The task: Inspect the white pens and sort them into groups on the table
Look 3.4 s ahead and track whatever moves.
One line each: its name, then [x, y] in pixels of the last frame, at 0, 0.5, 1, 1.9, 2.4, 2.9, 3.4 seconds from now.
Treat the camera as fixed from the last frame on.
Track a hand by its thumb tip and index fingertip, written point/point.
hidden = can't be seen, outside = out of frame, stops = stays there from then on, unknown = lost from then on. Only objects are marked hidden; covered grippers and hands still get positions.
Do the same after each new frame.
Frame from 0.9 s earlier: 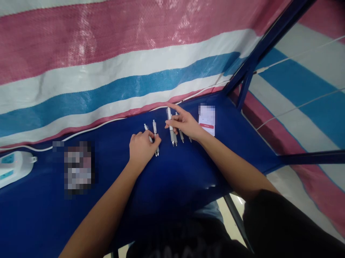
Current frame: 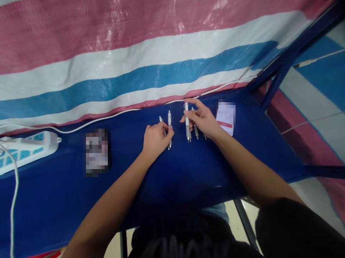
white pen with gray grip: [170, 128] [170, 128] [171, 125] [170, 116] [168, 120] [167, 117] [170, 117]
left hand: [170, 127]/[166, 132] [170, 126]/[167, 131] [172, 126]/[168, 131] [169, 117]/[168, 112] [168, 114]/[166, 116] [160, 111]/[158, 114] [164, 114]/[162, 115]
right hand: [182, 111]/[182, 100] [182, 113]/[183, 98] [183, 116]/[180, 108] [177, 121]/[186, 132] [171, 126]/[182, 132] [176, 120]/[181, 123] [178, 119]/[182, 119]

